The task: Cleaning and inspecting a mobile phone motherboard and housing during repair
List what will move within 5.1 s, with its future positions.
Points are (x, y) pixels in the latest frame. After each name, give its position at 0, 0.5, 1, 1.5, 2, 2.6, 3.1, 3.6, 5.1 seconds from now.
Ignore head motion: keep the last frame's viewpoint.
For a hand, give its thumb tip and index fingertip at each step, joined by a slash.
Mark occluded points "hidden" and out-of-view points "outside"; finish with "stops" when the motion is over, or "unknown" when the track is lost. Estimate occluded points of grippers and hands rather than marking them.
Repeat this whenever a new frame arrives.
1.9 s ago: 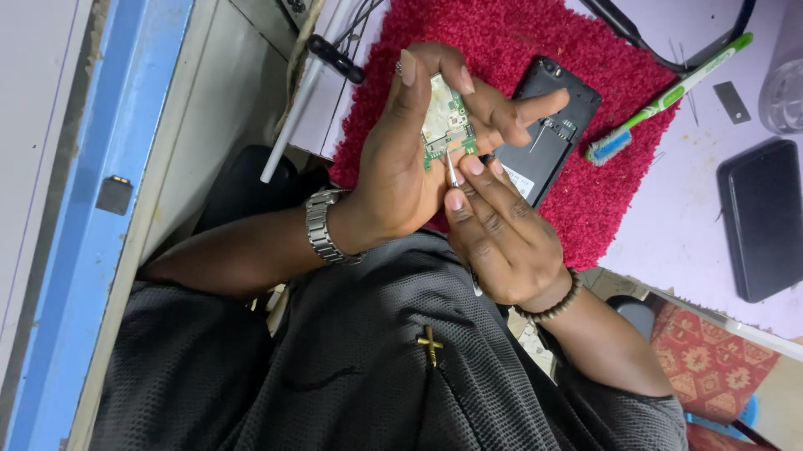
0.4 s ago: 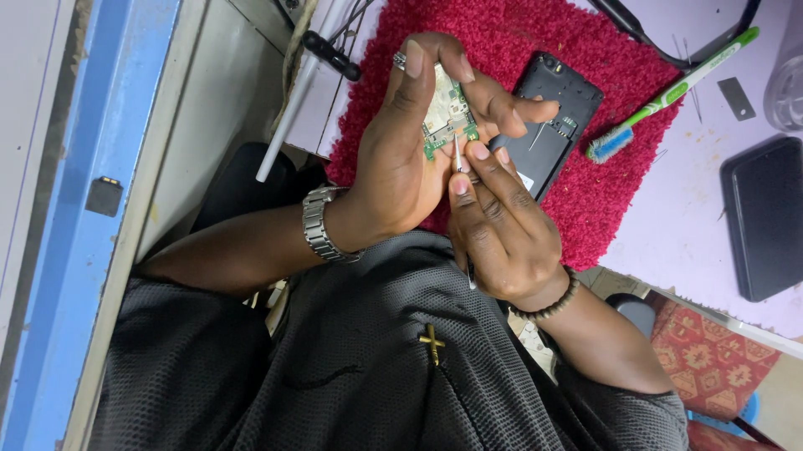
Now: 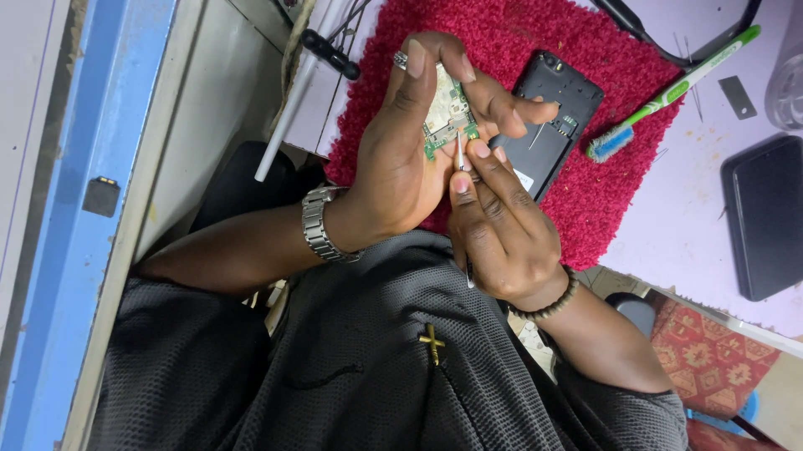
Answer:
right hand: (449, 211)/(458, 181) (455, 209)/(460, 186) (449, 211)/(457, 185) (461, 191)/(464, 175) (451, 215)/(456, 194) (456, 210)/(461, 181) (462, 195)/(469, 190) (445, 227)/(447, 197) (450, 216)/(449, 182)

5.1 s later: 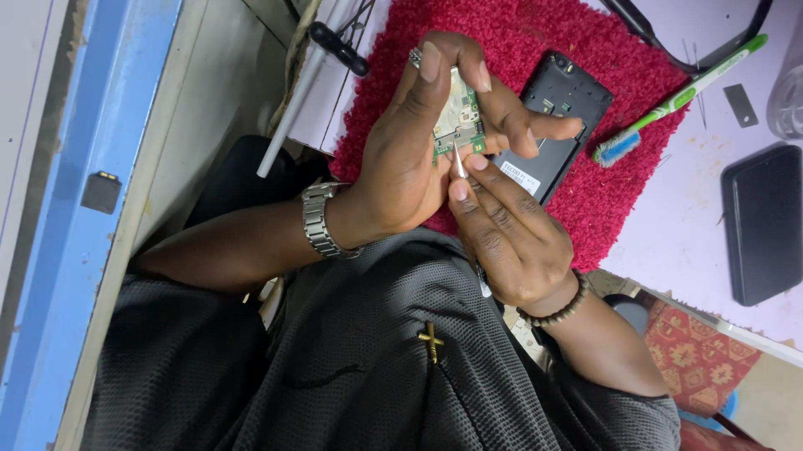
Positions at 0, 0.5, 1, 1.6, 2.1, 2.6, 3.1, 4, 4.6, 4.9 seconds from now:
green phone motherboard: (459, 116) (457, 116) (460, 118) (458, 118) (456, 120) (461, 123) (459, 134) (463, 133) stops
slim metal scalpel: (469, 217) (468, 221) (470, 218) (470, 220) (469, 222) (490, 227) (504, 230) (523, 221) stops
left hand: (426, 60)/(484, 86) (426, 60)/(480, 86) (430, 61)/(485, 88) (430, 62)/(482, 90) (431, 64)/(483, 87) (437, 64)/(489, 92) (440, 72)/(489, 101) (433, 74)/(487, 108) (437, 74)/(490, 102) (445, 74)/(492, 99)
right hand: (458, 219)/(459, 186) (458, 223)/(454, 198) (458, 216)/(455, 190) (455, 220)/(456, 196) (455, 222)/(450, 195) (465, 215)/(462, 204) (478, 218)/(474, 198) (527, 228)/(493, 183) (520, 215)/(489, 174) (522, 222)/(486, 181)

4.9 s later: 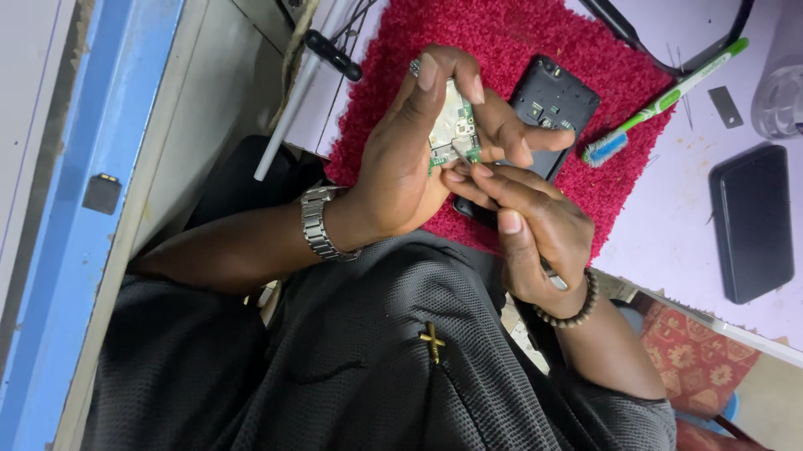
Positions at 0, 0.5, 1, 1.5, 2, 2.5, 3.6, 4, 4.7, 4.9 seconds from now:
green phone motherboard: (453, 127) (450, 124) (450, 124) (449, 126) (451, 128) (450, 125) (446, 128) (457, 129) (450, 147) (450, 155)
slim metal scalpel: (508, 217) (500, 213) (491, 219) (491, 219) (492, 222) (492, 220) hidden hidden (762, 116) (762, 116)
green and white toothbrush: (665, 100) (665, 100) (665, 100) (665, 100) (665, 100) (665, 100) (665, 100) (665, 100) (647, 167) (729, 140)
left hand: (432, 74)/(479, 97) (422, 73)/(474, 96) (426, 71)/(479, 94) (420, 75)/(476, 101) (425, 73)/(478, 101) (423, 71)/(474, 102) (400, 76)/(477, 100) (408, 70)/(490, 100) (393, 86)/(489, 119) (390, 92)/(492, 133)
right hand: (511, 217)/(476, 179) (503, 214)/(477, 171) (489, 215)/(469, 174) (493, 220)/(471, 174) (493, 227)/(469, 180) (494, 222)/(473, 178) (636, 197)/(677, 150) (755, 99)/(738, 63) (674, 150)/(658, 132) (780, 121)/(753, 133)

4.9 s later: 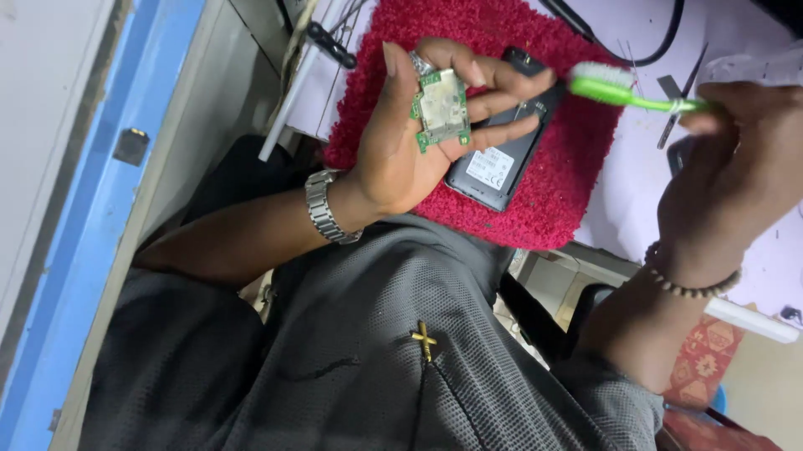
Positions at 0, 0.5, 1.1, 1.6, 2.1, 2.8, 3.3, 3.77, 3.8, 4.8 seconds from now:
green phone motherboard: (442, 108) (463, 122) (479, 206) (460, 141) (479, 133) (468, 36) (458, 25) (458, 29) (460, 29) (511, 173)
green and white toothbrush: (671, 106) (538, 138) (777, 120) (575, 161) (640, 129) (646, 103) hidden hidden hidden hidden
left hand: (390, 53)/(476, 88) (444, 88)/(517, 84) (473, 214)/(553, 162) (399, 77)/(533, 87) (481, 109)/(542, 83) (493, 61)/(482, 16) (465, 56)/outside (461, 55)/outside (463, 52)/outside (499, 210)/(565, 154)
right hand: (708, 86)/(689, 99) (560, 109)/(555, 129) outside (567, 164)/(588, 163) (673, 129)/(658, 135) (655, 111)/(688, 111) (559, 120)/(532, 117) (521, 130)/(508, 120) (522, 125)/(511, 118) (628, 54)/(604, 38)

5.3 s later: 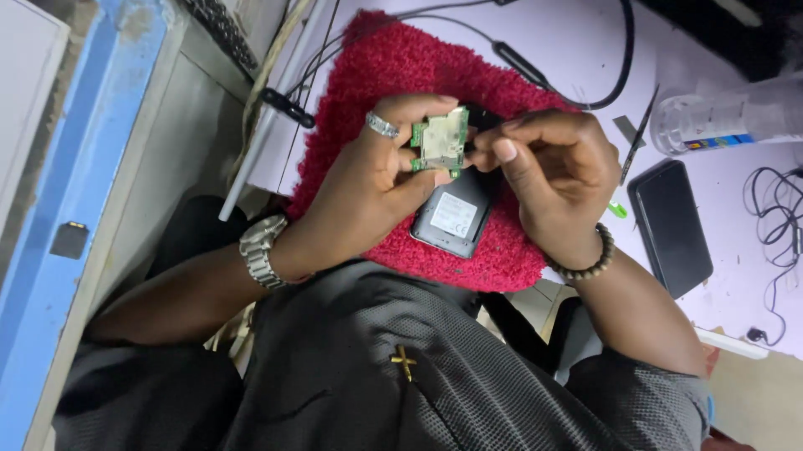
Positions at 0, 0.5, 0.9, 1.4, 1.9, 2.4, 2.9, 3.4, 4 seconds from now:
left hand: (448, 179)/(452, 109) (447, 181)/(441, 96) (445, 179)/(444, 99) (443, 175)/(448, 102) (442, 178)/(444, 106) (442, 176)/(443, 105) (442, 176)/(444, 108) stops
right hand: (504, 143)/(518, 136) (483, 135)/(485, 130) (478, 133)/(481, 134) (480, 133)/(481, 136) (469, 136)/(474, 140) (480, 135)/(484, 135) (479, 137)/(483, 136) (474, 138)/(477, 141) (474, 140)/(468, 140)

